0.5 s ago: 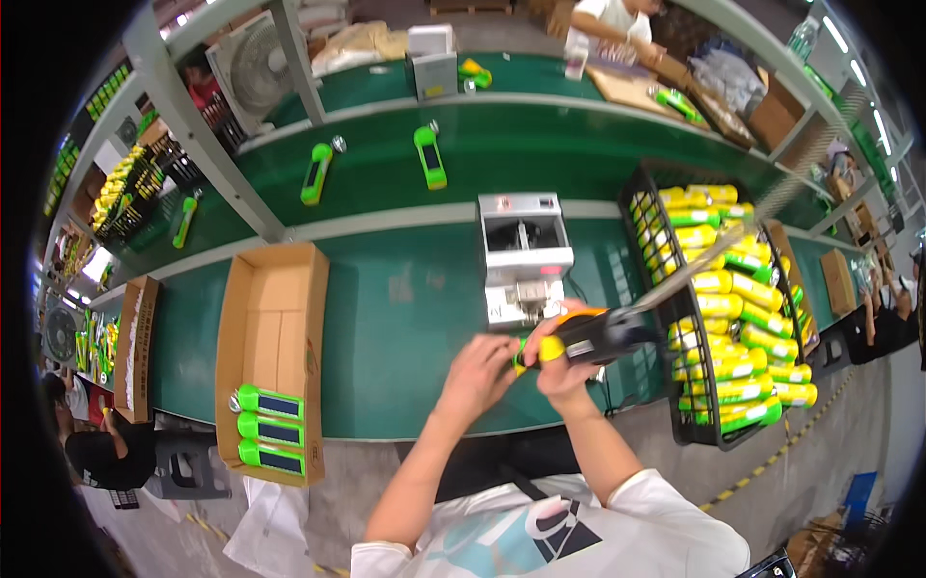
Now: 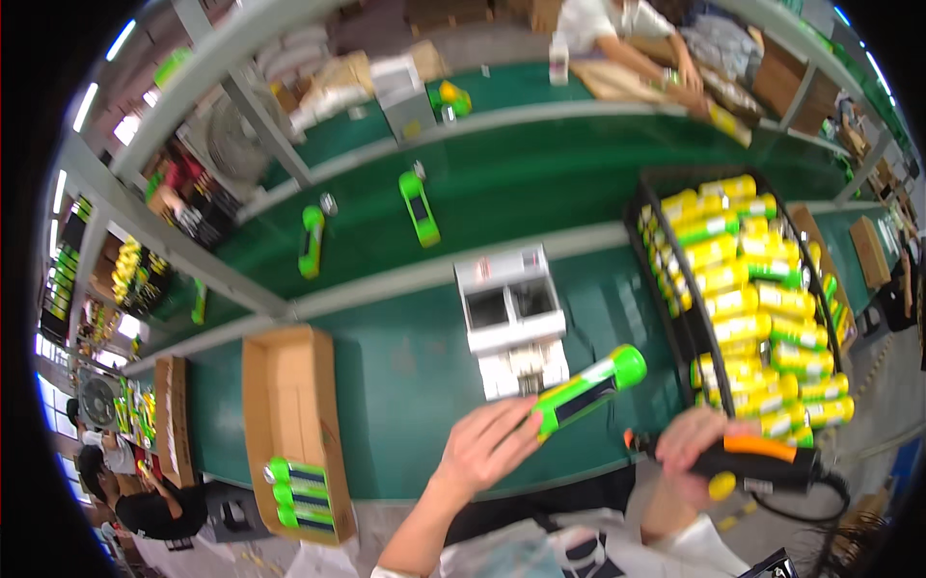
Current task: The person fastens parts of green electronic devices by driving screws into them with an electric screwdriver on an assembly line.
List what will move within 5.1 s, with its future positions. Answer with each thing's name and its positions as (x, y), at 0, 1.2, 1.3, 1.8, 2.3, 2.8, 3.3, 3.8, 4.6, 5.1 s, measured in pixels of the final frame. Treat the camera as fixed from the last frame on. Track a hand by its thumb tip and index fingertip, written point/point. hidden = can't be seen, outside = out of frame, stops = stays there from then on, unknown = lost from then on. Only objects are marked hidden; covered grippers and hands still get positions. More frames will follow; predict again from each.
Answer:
black and orange electric screwdriver: (731, 458) (714, 437) (712, 427) (654, 384) (614, 395) (595, 403) (600, 407) (589, 387) (610, 401) (590, 418)
green and yellow solar flashlight: (418, 210) (376, 235) (372, 250) (519, 453) (514, 435) (515, 434) (529, 423) (529, 420) stops
left hand: (535, 432)/(535, 414) (383, 246)/(363, 211) (377, 269)/(350, 231) (497, 476)/(510, 452) (485, 464)/(495, 440) (481, 463)/(493, 436) (505, 451)/(515, 423) (513, 444)/(520, 420) (520, 444)/(521, 424) (521, 444)/(522, 424)
right hand: (724, 492)/(736, 424) (700, 454)/(699, 398) (700, 444)/(705, 388) (654, 383)/(654, 316) (599, 432)/(613, 336) (567, 432)/(582, 352) (559, 408)/(597, 340) (542, 375)/(575, 330) (575, 399)/(594, 366) (533, 428)/(571, 384)

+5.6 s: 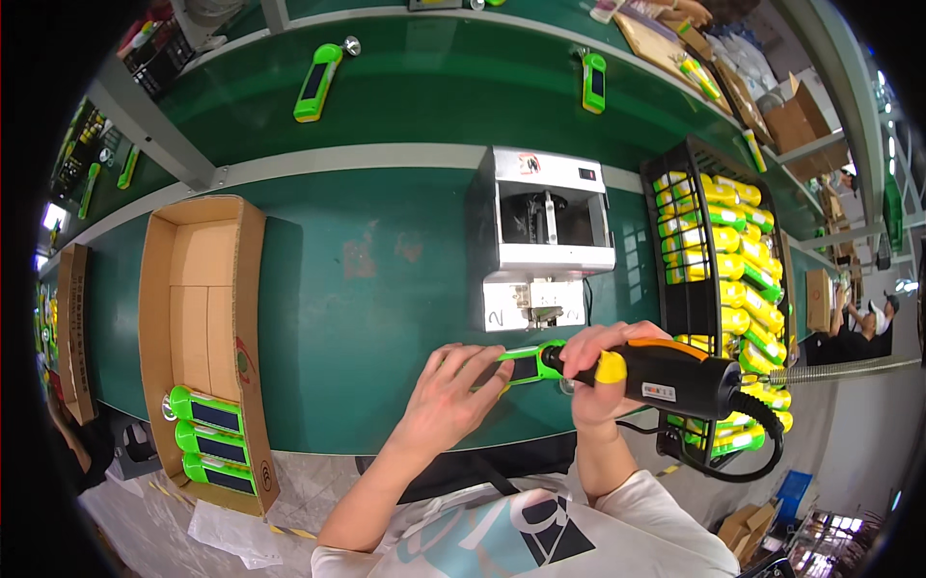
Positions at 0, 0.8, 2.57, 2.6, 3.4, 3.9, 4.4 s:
black and orange electric screwdriver: (654, 376) (679, 386) (646, 426) (643, 432) (701, 430) (701, 366) (687, 363)
green and yellow solar flashlight: (518, 367) (517, 369) (519, 368) (519, 369) (518, 369) (501, 377) (498, 376)
left hand: (493, 389)/(506, 367) (499, 391)/(502, 374) (504, 388)/(507, 370) (505, 388)/(508, 370) (499, 390)/(507, 369) (449, 409)/(459, 376) (444, 400)/(458, 377)
right hand: (604, 357)/(624, 335) (646, 411)/(677, 332) (589, 441)/(629, 395) (575, 445)/(623, 402) (697, 447)/(706, 391) (673, 389)/(695, 322) (657, 380)/(662, 316)

